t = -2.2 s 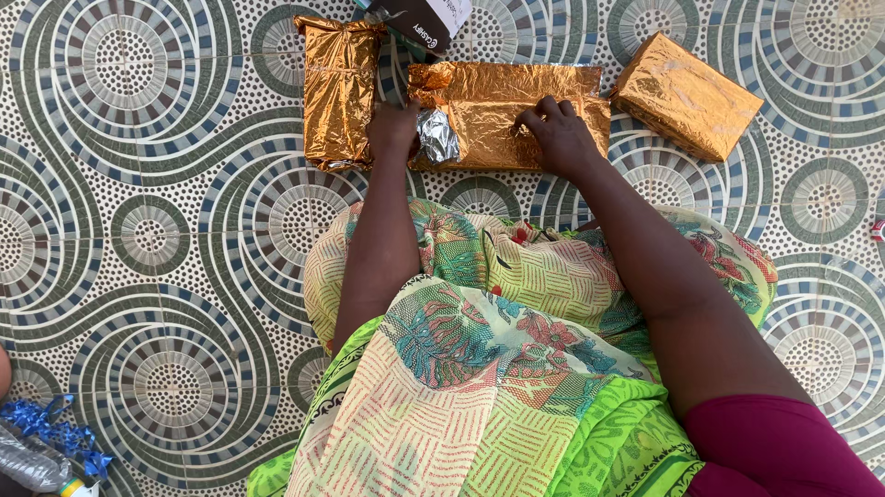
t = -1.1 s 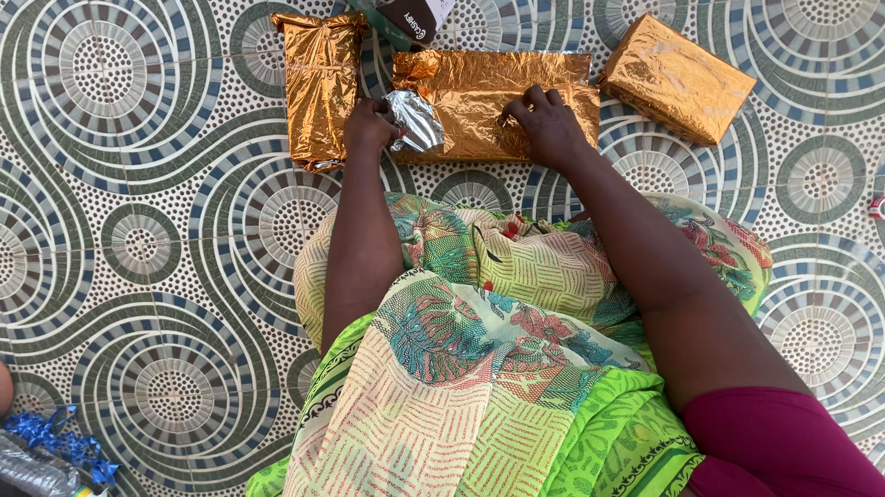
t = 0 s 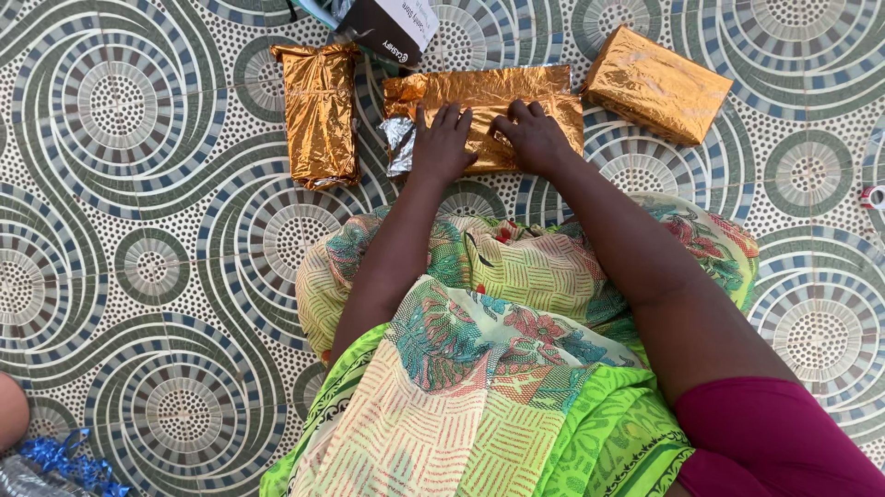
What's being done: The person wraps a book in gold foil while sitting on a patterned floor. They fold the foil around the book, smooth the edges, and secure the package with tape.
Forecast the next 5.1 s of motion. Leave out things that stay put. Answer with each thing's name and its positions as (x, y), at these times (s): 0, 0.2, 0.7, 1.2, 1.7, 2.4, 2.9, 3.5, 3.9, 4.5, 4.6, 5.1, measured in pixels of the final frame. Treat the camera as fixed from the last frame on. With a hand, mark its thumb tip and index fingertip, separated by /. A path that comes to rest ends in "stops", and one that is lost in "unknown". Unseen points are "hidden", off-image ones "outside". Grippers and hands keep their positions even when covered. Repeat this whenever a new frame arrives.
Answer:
long book in gold foil with a silver flap: (484, 124) (483, 123) (486, 129) (481, 134) (481, 139) (485, 139) stops
left hand: (475, 158)/(468, 108) (475, 166)/(466, 111) (456, 162)/(471, 115) (457, 158)/(462, 120) (459, 164)/(461, 124) (456, 176)/(458, 126) (449, 161)/(472, 110) (458, 155)/(464, 117) stops
right hand: (520, 145)/(494, 130) (516, 146)/(495, 127) (516, 156)/(496, 128) (504, 108)/(497, 73) (485, 93)/(483, 79) (494, 109)/(492, 109) (504, 129)/(499, 126) (554, 129)/(548, 119) (566, 91)/(559, 73) (582, 88)/(580, 92) (590, 87)/(588, 87) (599, 124)/(581, 113)

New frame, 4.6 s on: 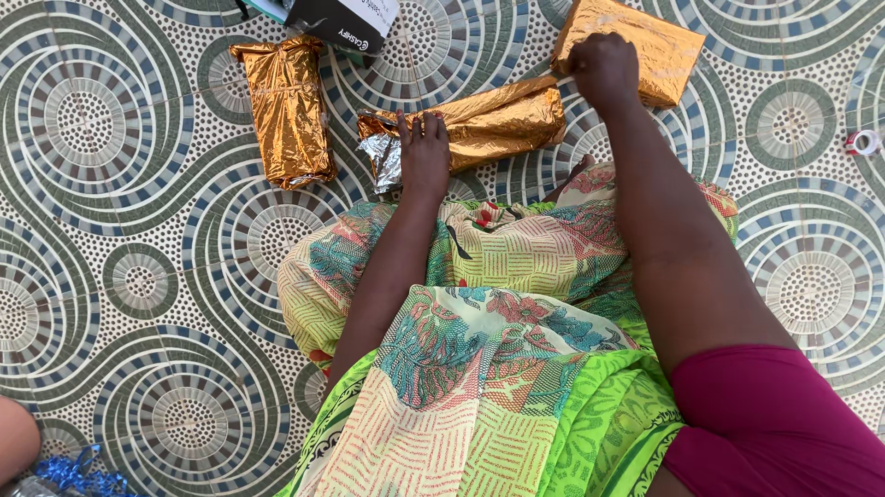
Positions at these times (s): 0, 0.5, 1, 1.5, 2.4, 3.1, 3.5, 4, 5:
left hand: (430, 146)/(434, 110) (433, 147)/(436, 112) (436, 144)/(437, 108) (435, 145)/(437, 109) (363, 111)/(364, 83) (351, 119)/(350, 101) (349, 124)/(353, 116) (345, 138)/(353, 135) (455, 154)/(454, 120)
right hand: (567, 64)/(565, 65) (581, 102)/(562, 91) (566, 125)/(572, 118) (478, 161)/(458, 115) (462, 152)/(450, 118) (472, 161)/(448, 120) (470, 162)/(450, 120) (471, 160)/(450, 123) (474, 158)/(459, 121)

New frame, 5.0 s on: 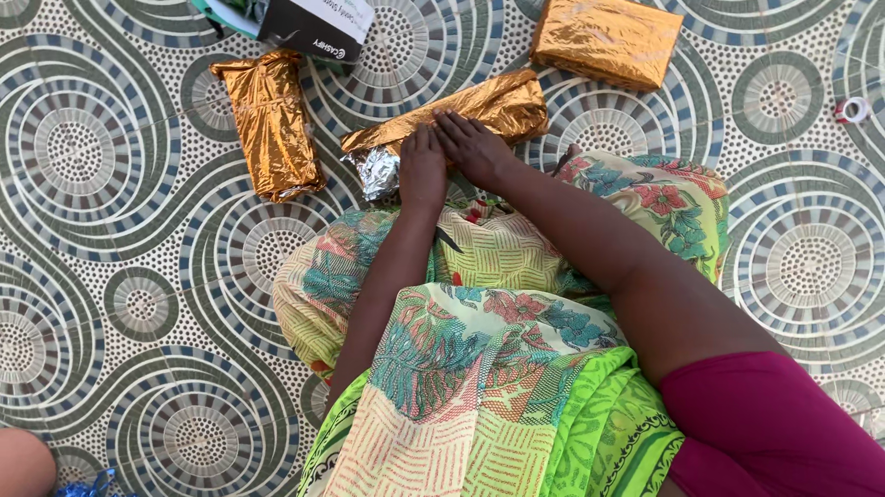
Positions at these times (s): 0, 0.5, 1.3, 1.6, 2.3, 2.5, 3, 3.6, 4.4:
strip of clear tape: hidden hidden hidden hidden (699, 43) (685, 52) (689, 57) (693, 62) (502, 66)
right hand: (452, 159)/(434, 124) (456, 153)/(441, 113) (705, 45)/(705, 41) (697, 51)/(691, 41) (703, 42)/(713, 41) (689, 45)/(699, 40) (630, 73)/(657, 60) (701, 59)/(706, 61) (488, 65)/(490, 58)

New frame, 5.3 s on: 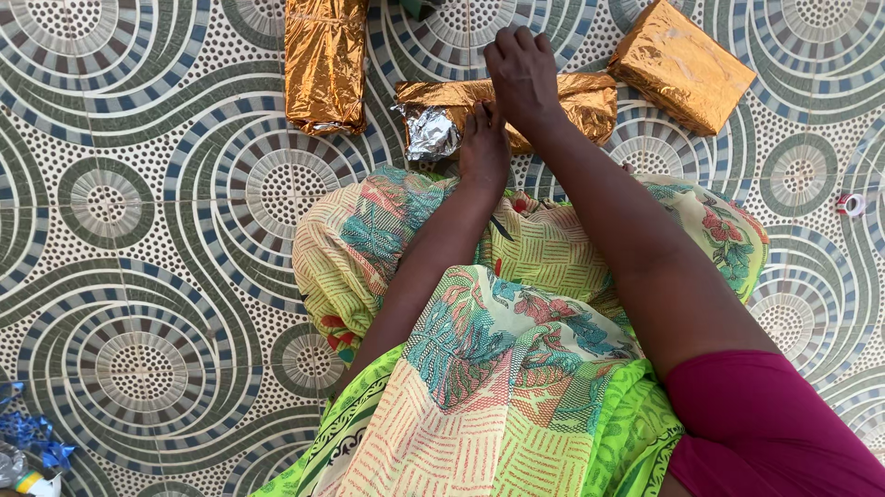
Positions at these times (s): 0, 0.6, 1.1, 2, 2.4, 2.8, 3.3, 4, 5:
strip of clear tape: hidden hidden hidden (478, 101) (481, 106) (477, 98) (471, 90) (468, 81) (467, 73)
left hand: (500, 133)/(493, 106) (503, 138)/(499, 106) (498, 148)/(500, 116) (505, 148)/(506, 120) (506, 147)/(511, 115) (504, 149)/(509, 115) (500, 142)/(495, 113) stops
right hand: (502, 70)/(500, 59) (492, 92)/(491, 89) (486, 93)/(485, 92) (500, 128)/(482, 111) (491, 111)/(483, 107) (490, 99)/(479, 96) (474, 80)/(472, 73) (464, 74)/(458, 57) (469, 54)/(463, 49)

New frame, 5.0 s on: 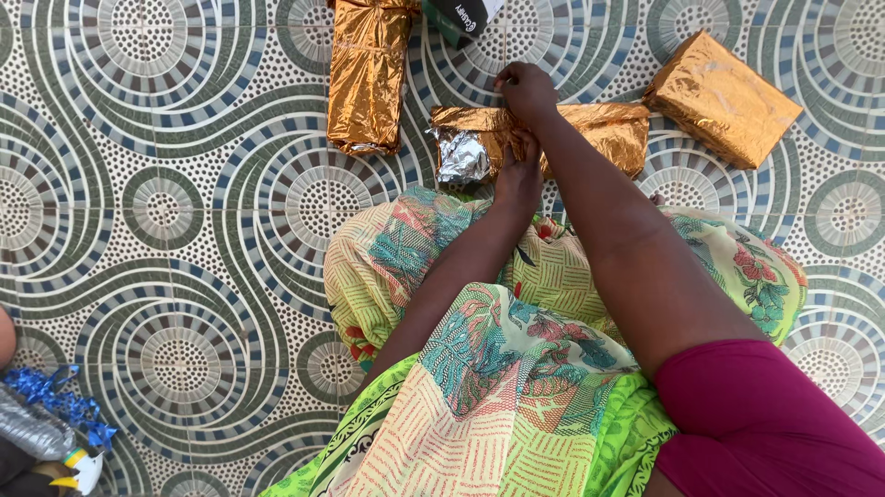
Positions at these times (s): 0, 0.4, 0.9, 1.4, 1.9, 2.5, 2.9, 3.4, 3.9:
strip of clear tape: (502, 108) (506, 123) (506, 126) hidden hidden hidden hidden hidden hidden
left hand: (530, 172)/(527, 145) (533, 175)/(528, 147) (525, 173)/(529, 133) (533, 162)/(539, 138) (577, 127)/(587, 92) (562, 118)/(575, 111) (560, 115)/(571, 111) (572, 136)/(580, 127) (573, 174)/(589, 147)
right hand: (504, 91)/(499, 85) (519, 116)/(498, 104) (618, 96)/(592, 83) (757, 96)/(751, 81) (609, 184)/(600, 137) (636, 163)/(623, 123) (635, 120)/(641, 93) (617, 115)/(618, 104) (610, 124)/(613, 118)

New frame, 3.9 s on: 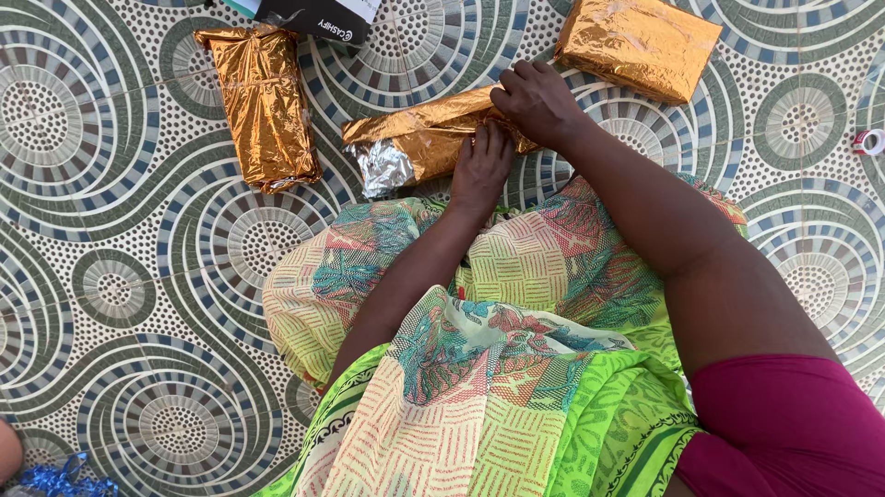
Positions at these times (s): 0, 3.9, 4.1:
left hand: (498, 159)/(503, 130) (473, 147)/(487, 106) (471, 146)/(485, 104)
right hand: (510, 103)/(509, 97) (733, 6)/(722, 15) (620, 25)/(619, 22)

